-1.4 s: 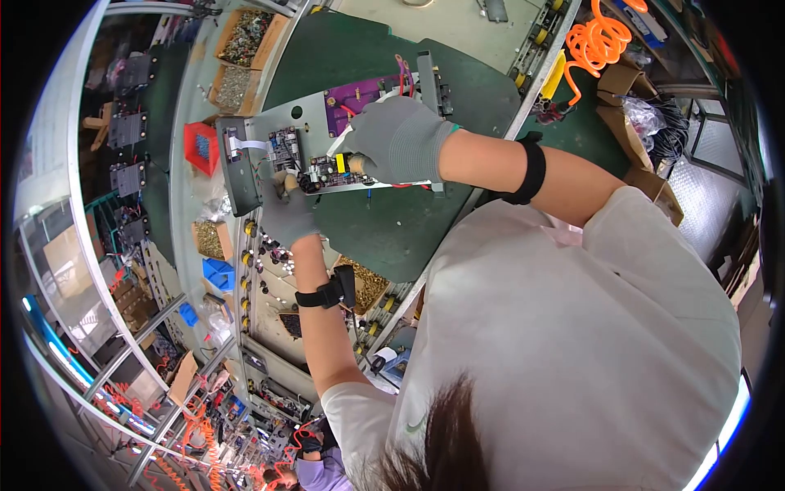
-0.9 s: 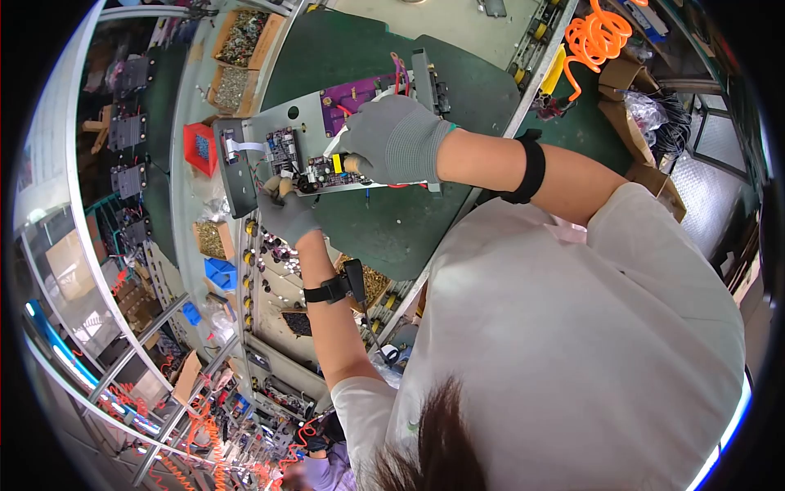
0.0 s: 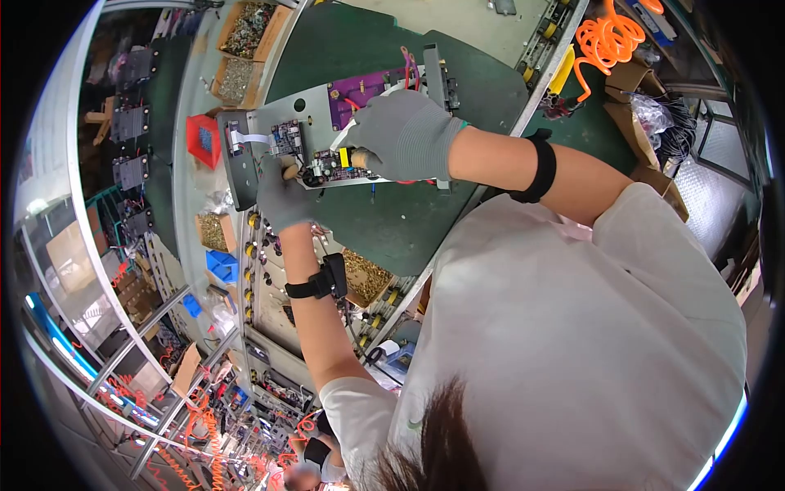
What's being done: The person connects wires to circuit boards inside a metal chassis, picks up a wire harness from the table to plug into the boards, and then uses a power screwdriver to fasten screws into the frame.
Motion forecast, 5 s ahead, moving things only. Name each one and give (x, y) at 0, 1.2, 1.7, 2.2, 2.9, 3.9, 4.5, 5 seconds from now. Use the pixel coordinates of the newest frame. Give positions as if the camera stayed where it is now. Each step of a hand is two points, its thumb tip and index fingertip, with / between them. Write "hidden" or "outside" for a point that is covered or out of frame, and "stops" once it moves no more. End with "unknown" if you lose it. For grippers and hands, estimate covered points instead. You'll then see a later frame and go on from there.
metal chassis with circuit boards: (336, 130) (336, 130) (335, 131) (336, 131) (336, 132) (329, 144) stops
green work pallet: (386, 160) (386, 160) (386, 160) (386, 160) (386, 160) (386, 160) (386, 160) (361, 156)
left hand: (282, 176)/(286, 161) (298, 171)/(289, 159) (294, 166)/(288, 154) (286, 176)/(286, 160) (286, 168)/(280, 154) (292, 154)/(281, 159) (330, 221)/(314, 212) (389, 257)/(373, 259)
right hand: (369, 153)/(375, 144) (364, 154)/(370, 140) (364, 156)/(371, 142) (367, 156)/(371, 139) (364, 159)/(372, 139) (359, 146)/(350, 133) (443, 93)/(447, 48) (424, 111)/(407, 69)

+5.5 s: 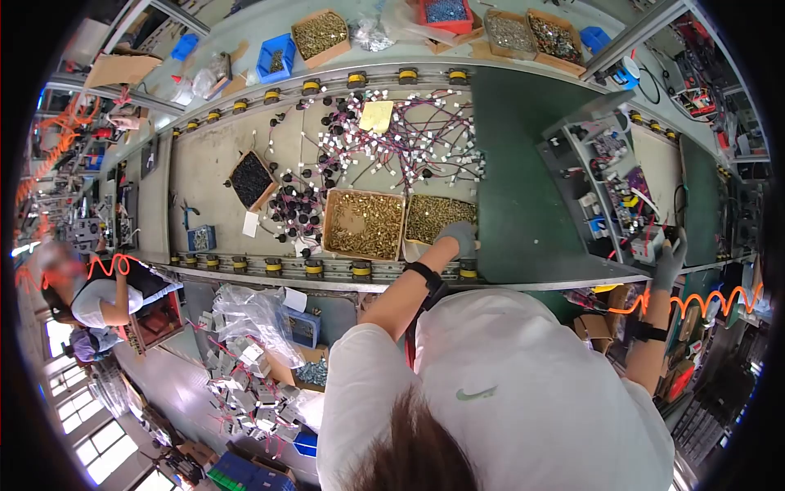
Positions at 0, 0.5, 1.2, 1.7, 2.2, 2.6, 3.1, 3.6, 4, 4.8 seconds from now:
metal chassis with circuit boards: (619, 190) (652, 200) (651, 202) (629, 194) (621, 187) (615, 184) (619, 182) (605, 180) (575, 185) (569, 190)
green work pallet: (552, 178) (598, 188) (596, 192) (562, 185) (552, 176) (573, 178) (573, 178) (573, 178) (569, 189) (549, 183)
red and blue twisted wire harness: hidden hidden hidden hidden hidden hidden hidden hidden (519, 163) (591, 218)
multicolored wire harness with white plugs: hidden hidden hidden hidden hidden hidden hidden hidden (504, 233) (568, 224)
left hand: (478, 246)/(472, 235) (385, 175)/(371, 169) (381, 158)/(384, 154) (457, 172)/(451, 162) (369, 153)/(359, 144) (374, 176)/(365, 177) (339, 139)/(350, 150) (353, 157)/(357, 170) (514, 208)/(515, 203) (579, 242)/(577, 232)
right hand: (670, 241)/(679, 229) (693, 252)/(703, 249) (691, 251)/(700, 248) (676, 250)/(687, 247) (667, 248)/(681, 241) (666, 247)/(680, 240) (652, 278)/(668, 255) (632, 282)/(639, 270) (591, 290)/(585, 276) (616, 234)/(603, 205)

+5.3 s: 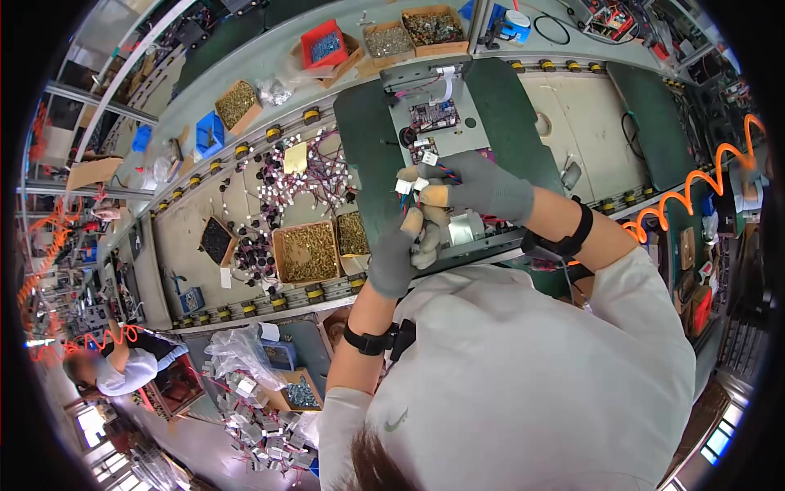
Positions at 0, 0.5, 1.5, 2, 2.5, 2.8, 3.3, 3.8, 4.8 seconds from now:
metal chassis with circuit boards: (444, 160) (444, 160) (444, 160) (444, 160) (444, 160) (444, 160) (444, 160) (444, 160) (470, 182)
red and blue twisted wire harness: (423, 182) (434, 190) (429, 186) (416, 178) (445, 170) (449, 171) (435, 163) (412, 140) hidden
multicolored wire harness with white plugs: (404, 204) (393, 203) (423, 189) (374, 184) (380, 177) (404, 188) (414, 190) (402, 177) (416, 224)
left hand: (413, 209)/(440, 221) (421, 202)/(419, 188) (435, 186)/(418, 170) (389, 174)/(371, 168) (381, 167)/(380, 161) (409, 185)/(407, 175) (428, 189)/(421, 186) (424, 176)/(420, 181) (434, 219)/(429, 222)
right hand: (427, 193)/(414, 181) (447, 191)/(447, 184) (441, 192)/(440, 182) (459, 177)/(454, 161) (467, 170)/(463, 158) (471, 167)/(466, 155) (458, 186)/(441, 174) (442, 178)/(436, 167) (479, 199)/(497, 198)

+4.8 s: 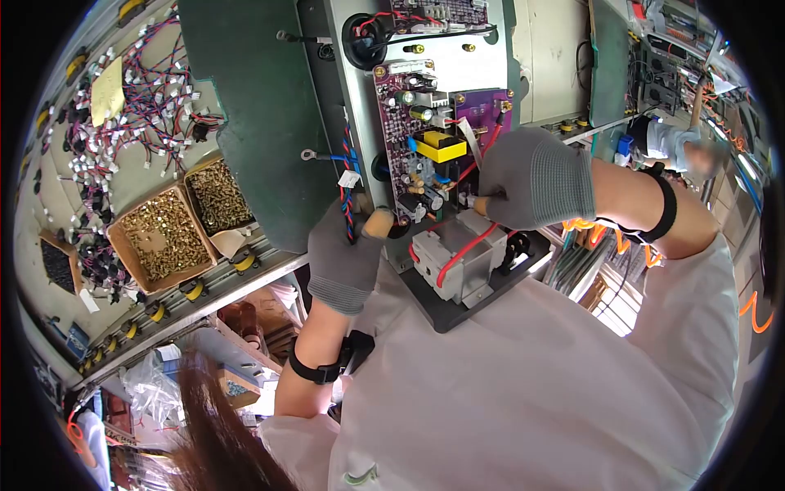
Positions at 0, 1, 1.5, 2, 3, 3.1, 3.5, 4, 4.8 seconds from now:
metal chassis with circuit boards: (439, 129) (458, 125) (458, 120) (456, 114) (460, 117) (461, 115) (451, 113) (422, 110) (449, 112)
multicolored wire harness with white plugs: (348, 215) (362, 207) (364, 206) (365, 204) (380, 200) (380, 198) (370, 199) (351, 194) (367, 192)
left hand: (386, 213)/(367, 203) (400, 209)/(375, 197) (399, 211)/(371, 193) (396, 209)/(374, 193) (401, 201)/(381, 184) (402, 201)/(381, 184) (401, 200)/(381, 186) (383, 199)/(368, 193) (400, 198)/(380, 192)
right hand: (485, 201)/(506, 197) (488, 200)/(504, 198) (499, 200)/(510, 186) (494, 182)/(504, 168) (494, 180)/(499, 167) (493, 179)/(499, 167) (527, 194)/(514, 175) (505, 184)/(486, 163) (480, 198)/(484, 185)

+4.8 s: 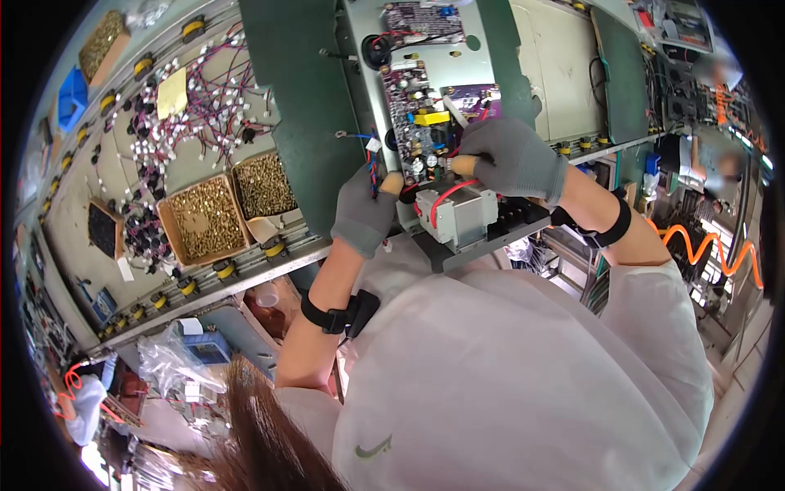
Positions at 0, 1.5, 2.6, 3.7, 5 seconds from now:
red and blue twisted wire harness: hidden hidden hidden (471, 161) (420, 47)
multicolored wire harness with white plugs: (373, 174) (379, 168) (378, 167) (357, 191) (297, 195)
left hand: (399, 178)/(384, 176) (401, 175)/(385, 180) (398, 175)/(385, 167) (391, 213)/(401, 183) (316, 199)/(311, 190)
right hand: (460, 168)/(469, 163) (459, 159)/(463, 154) (447, 165)/(464, 154) (497, 183)/(472, 156) (428, 52)/(422, 45)

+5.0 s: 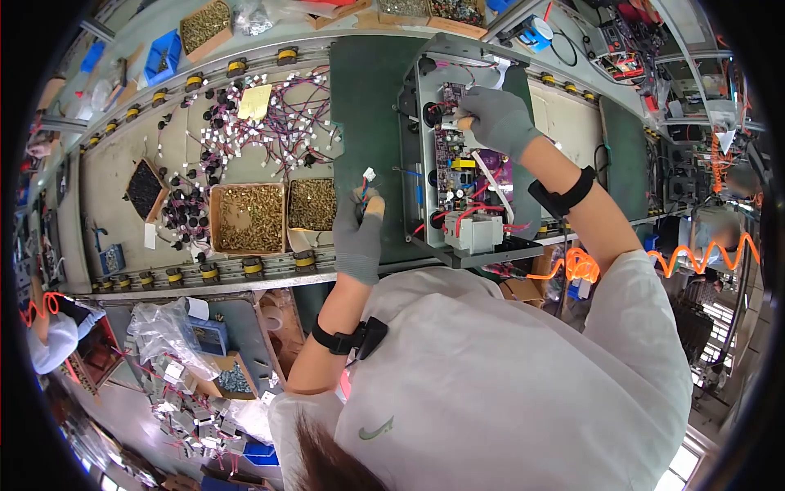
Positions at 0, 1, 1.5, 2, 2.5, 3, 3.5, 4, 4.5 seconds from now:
metal chassis with circuit boards: (466, 153) (466, 153) (466, 153) (466, 153) (451, 158) stops
red and blue twisted wire harness: (462, 115) (459, 106) (466, 107) (449, 108) (466, 141) (462, 147) (457, 154) stops
multicolored wire harness with white plugs: (363, 194) (354, 191) (352, 208) (360, 211) (434, 236) (436, 230) (433, 230) (440, 227) (438, 225)
left hand: (377, 200)/(374, 194) (369, 201)/(367, 196) (368, 217)/(365, 210) (377, 221)/(374, 215) (444, 245)/(427, 218) (440, 232)/(432, 214) (433, 233)/(430, 214) (439, 231)/(437, 212) (435, 233)/(437, 213)
right hand: (467, 119)/(464, 114) (467, 114)/(468, 108) (467, 123)/(476, 115) (458, 116)/(453, 102) (517, 170)/(512, 167) (488, 200)/(486, 188) (488, 213)/(483, 196) (487, 200)/(488, 184) (489, 196)/(487, 184)

